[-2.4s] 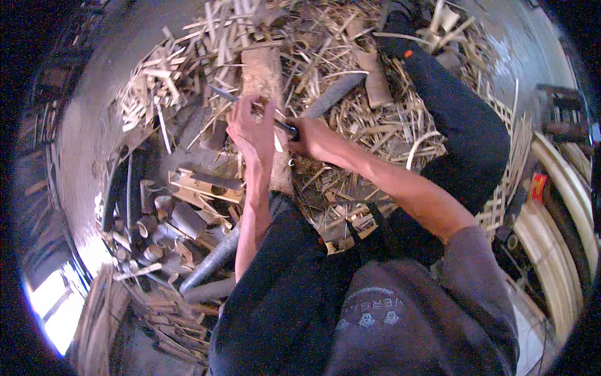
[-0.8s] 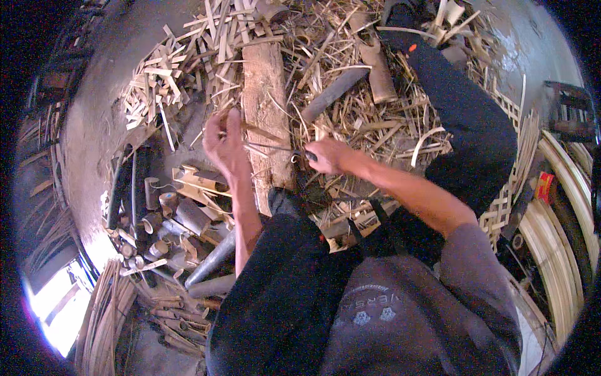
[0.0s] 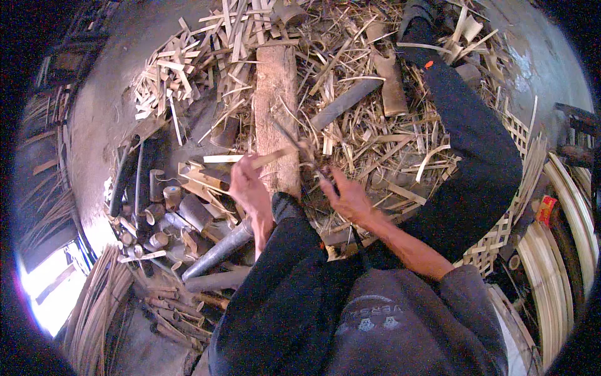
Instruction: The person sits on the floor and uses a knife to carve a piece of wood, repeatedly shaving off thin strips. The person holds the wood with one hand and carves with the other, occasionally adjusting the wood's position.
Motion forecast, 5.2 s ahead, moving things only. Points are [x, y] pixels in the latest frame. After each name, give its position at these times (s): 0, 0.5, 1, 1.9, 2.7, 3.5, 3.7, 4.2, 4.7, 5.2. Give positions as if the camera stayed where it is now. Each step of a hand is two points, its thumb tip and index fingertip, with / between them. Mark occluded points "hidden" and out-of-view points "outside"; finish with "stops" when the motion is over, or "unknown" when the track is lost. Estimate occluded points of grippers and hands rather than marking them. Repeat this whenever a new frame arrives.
long knife with black handle: [299, 147] [283, 170] [283, 166] [322, 158] [328, 164] [269, 170] [302, 152] [264, 168] [309, 86] [287, 112]
flat pale bamboo strip: [272, 157] [250, 163] [264, 154] [186, 114] hidden hidden hidden hidden hidden hidden
flat pale bamboo strip: [225, 159] [225, 159] [225, 159] [225, 159] [228, 156] [260, 165] [264, 165] [264, 150] [231, 148] [245, 150]
left hand: [242, 159]/[248, 158] [232, 161]/[242, 170] [241, 159]/[252, 165] [164, 166]/[177, 149] [233, 150]/[214, 160] [248, 170]/[256, 176] [254, 167]/[260, 161] [269, 170]/[271, 174] [246, 137]/[245, 129] [236, 142]/[257, 129]
right hand: [323, 181]/[330, 171] [300, 187]/[308, 186] [310, 188]/[319, 189] [335, 172]/[340, 179] [333, 176]/[341, 178] [302, 195]/[313, 196] [323, 174]/[331, 180] [313, 179]/[323, 168] [329, 123]/[342, 124] [312, 165]/[311, 132]

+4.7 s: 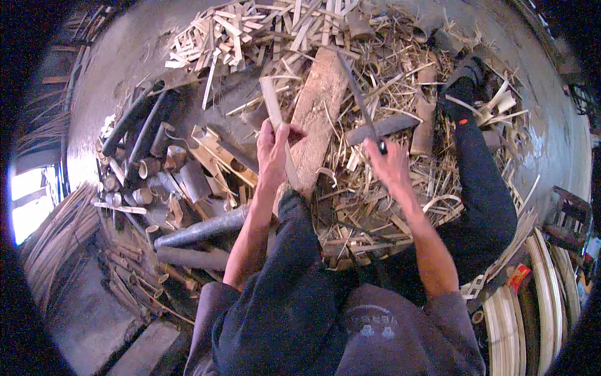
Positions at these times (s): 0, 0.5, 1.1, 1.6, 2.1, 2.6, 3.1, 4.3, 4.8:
long knife with black handle: [360, 102] [343, 117] [328, 124] [330, 124] [329, 122] [324, 110] [329, 95] [303, 130] [318, 117]
flat pale bamboo strip: [279, 130] [295, 138] [328, 149] [332, 150] [334, 150] [333, 145] [342, 142] [309, 150] [336, 135]
left hand: [288, 126]/[288, 117] [276, 126]/[301, 122] [319, 143]/[331, 153] [326, 142]/[331, 158] [326, 141]/[334, 155] [327, 135]/[334, 147] [332, 128]/[337, 142] [281, 150]/[288, 128] [284, 140]/[294, 133]
right hand: [367, 142]/[375, 147] [351, 175]/[356, 145] [352, 156]/[343, 193] [355, 161]/[347, 187] [348, 168]/[337, 180] [345, 169]/[340, 151] [351, 164]/[345, 148] [328, 162]/[328, 156] [338, 153]/[339, 158]

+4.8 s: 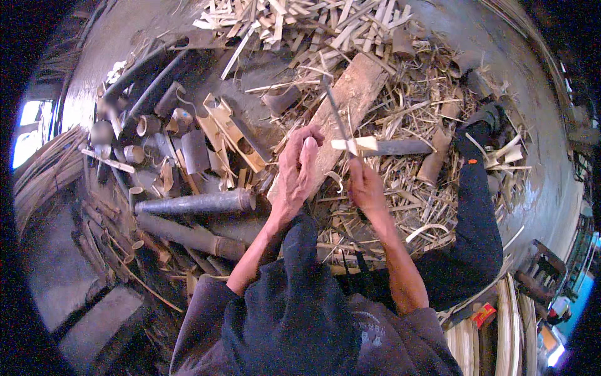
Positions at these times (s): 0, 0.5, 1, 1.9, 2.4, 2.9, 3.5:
long knife with black handle: [340, 122] [341, 128] [333, 145] [336, 137] [341, 152] [316, 175] [347, 167]
flat pale bamboo strip: [354, 145] [361, 158] [354, 159] [358, 178] [280, 141] [282, 152] [228, 54]
left hand: [310, 139]/[318, 133] [293, 152]/[293, 146] [295, 142]/[298, 138] [379, 184]/[376, 175] [270, 130]/[276, 122] [261, 151]/[269, 146] [197, 77]/[220, 65]
right hand: [353, 163]/[350, 167] [355, 170]/[354, 183] [343, 173]/[340, 178] [352, 183]/[349, 183] [351, 184]/[346, 183] [341, 211]/[343, 208] [355, 198]/[355, 205]

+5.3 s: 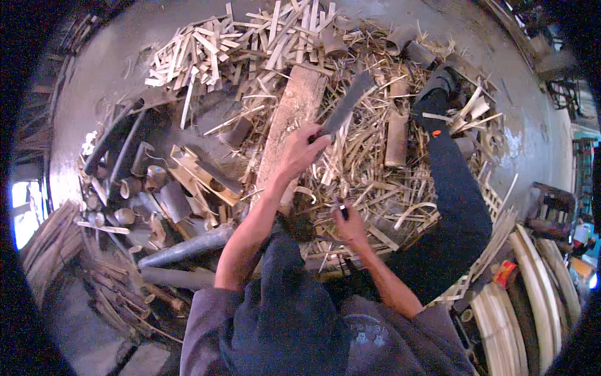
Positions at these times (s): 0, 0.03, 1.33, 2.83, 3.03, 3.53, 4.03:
long knife with black handle: [338, 188] [339, 186] [276, 140] [312, 125] [318, 115] [309, 177] [286, 158]
bamboo slat with dark gray skin: [344, 106] [328, 106] [273, 165] [305, 144] [305, 141] [251, 120] [253, 172]
left hand: [325, 140]/[321, 136] [319, 141]/[316, 137] [286, 167]/[282, 159] [295, 155]/[294, 156] [295, 149]/[291, 149] [265, 127]/[258, 128] [252, 179]/[260, 172]
right hand: [334, 211]/[341, 198] [338, 207]/[347, 197] [298, 194]/[299, 181] [328, 170]/[331, 169] [341, 159]/[351, 152] [316, 206]/[320, 211] [317, 183]/[316, 167]

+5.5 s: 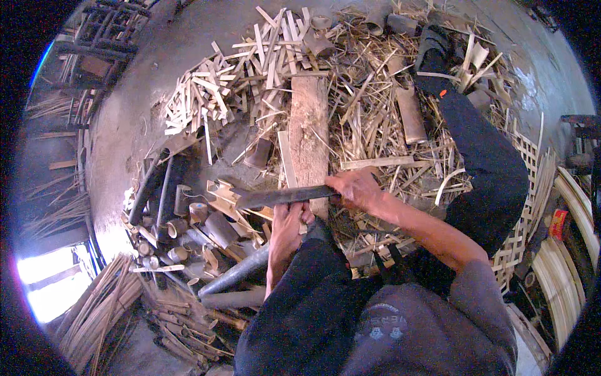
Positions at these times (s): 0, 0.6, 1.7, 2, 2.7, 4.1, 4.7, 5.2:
long knife with black handle: [289, 196] [290, 195] [300, 153] [298, 155] [324, 143] [327, 142] [303, 185] [329, 129]
bamboo slat with dark gray skin: [288, 171] [297, 166] [271, 162] [291, 165] [318, 181] [306, 172] [307, 170] [305, 181]
left hand: [300, 196]/[302, 194] [311, 202]/[307, 186] [288, 176]/[289, 168] [297, 193]/[302, 186] [307, 213]/[315, 215] [311, 193]/[314, 183] [316, 203]/[316, 187] [305, 202]/[315, 210]
right hand: [340, 189]/[335, 185] [336, 185]/[336, 181] [336, 176]/[339, 163] [342, 161]/[339, 146] [355, 160]/[361, 155] [362, 163]/[365, 157] [348, 179]/[353, 174] [366, 148]/[368, 141]

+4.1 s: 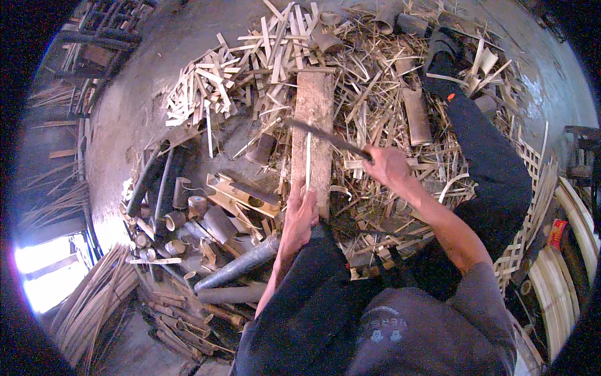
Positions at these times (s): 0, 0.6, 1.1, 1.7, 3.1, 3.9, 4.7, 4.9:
long knife with black handle: [331, 139] [304, 183] [333, 126] [379, 137] [306, 142] [307, 144] [307, 138] [305, 136]
bamboo slat with dark gray skin: [308, 169] [309, 167] [306, 178] [299, 188] [320, 169] [322, 168] [323, 165] [329, 166]
left hand: [312, 191]/[315, 181] [317, 201]/[317, 185] [305, 201]/[316, 209] [302, 195]/[303, 175] [326, 174]/[321, 166] [327, 174]/[321, 167] [328, 172]/[322, 165] [334, 173]/[325, 164]
right hand: [365, 162]/[368, 156] [350, 178]/[355, 173] [370, 147]/[372, 140] [375, 145]/[385, 147] [336, 172]/[338, 206] [336, 175]/[338, 205] [334, 186]/[330, 173] [333, 191]/[330, 173]

